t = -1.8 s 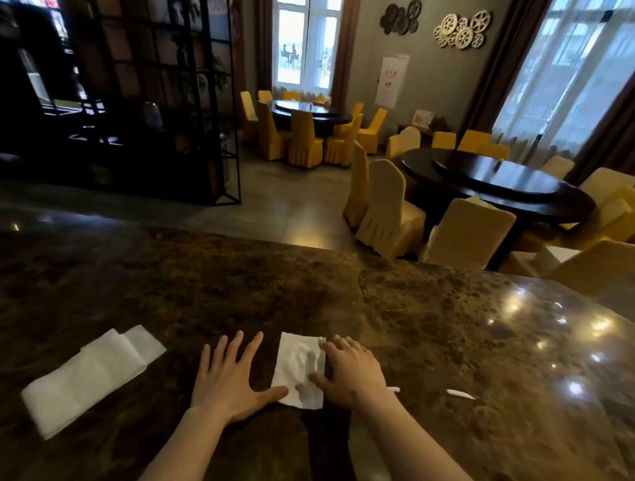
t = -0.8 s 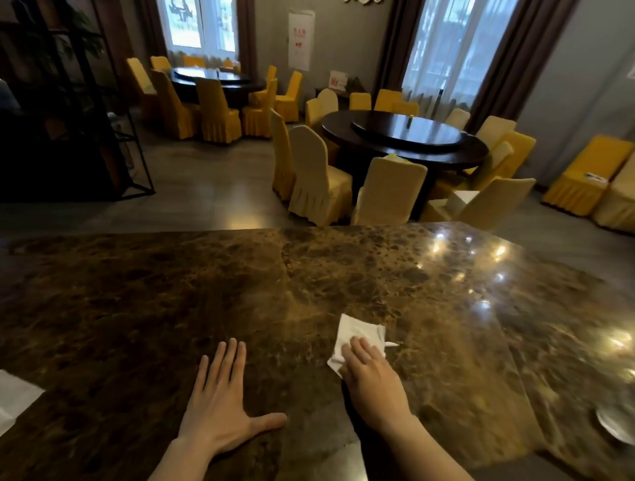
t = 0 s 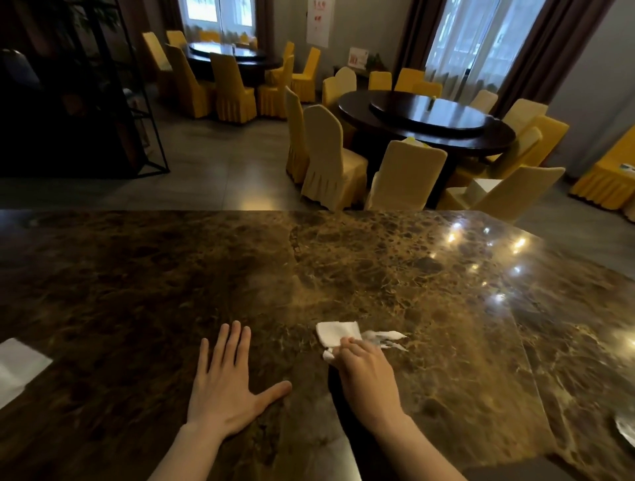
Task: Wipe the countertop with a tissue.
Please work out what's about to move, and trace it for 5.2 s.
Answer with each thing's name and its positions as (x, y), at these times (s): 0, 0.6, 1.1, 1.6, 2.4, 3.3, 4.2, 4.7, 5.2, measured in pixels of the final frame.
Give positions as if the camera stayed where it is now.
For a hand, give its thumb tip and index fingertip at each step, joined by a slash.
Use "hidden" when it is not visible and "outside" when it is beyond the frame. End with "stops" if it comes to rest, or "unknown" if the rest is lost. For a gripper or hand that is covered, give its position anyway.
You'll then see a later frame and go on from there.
white paper tissue: (338, 337) (371, 334) (380, 338) (416, 332) (429, 330) (346, 343) (415, 327) (393, 338) (378, 340)
right hand: (334, 360)/(335, 363) (381, 357)/(375, 336) (400, 349)/(389, 338) (429, 355)/(419, 330) (446, 345)/(433, 339) (350, 356)/(344, 355) (426, 326)/(415, 316) (400, 337)/(393, 325) (378, 344)/(374, 335)

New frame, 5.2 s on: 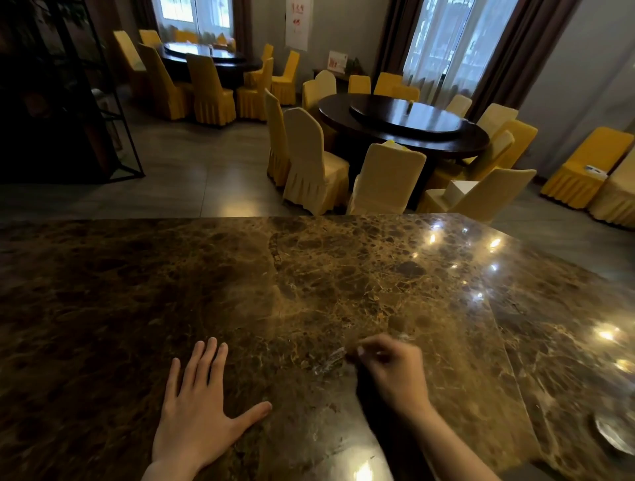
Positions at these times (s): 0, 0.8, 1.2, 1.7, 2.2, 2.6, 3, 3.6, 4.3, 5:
white paper tissue: (361, 351) (396, 333) (398, 329) (357, 343) (368, 329) (309, 353) (356, 340) (351, 341) (345, 343) (401, 343)
right hand: (361, 355)/(357, 347) (401, 337)/(396, 332) (397, 334)/(395, 327) (363, 345)/(361, 341) (368, 332)/(366, 326) (310, 359)/(308, 356) (362, 353)/(359, 358) (319, 353)/(310, 350) (346, 351)/(350, 362) (408, 358)/(402, 360)

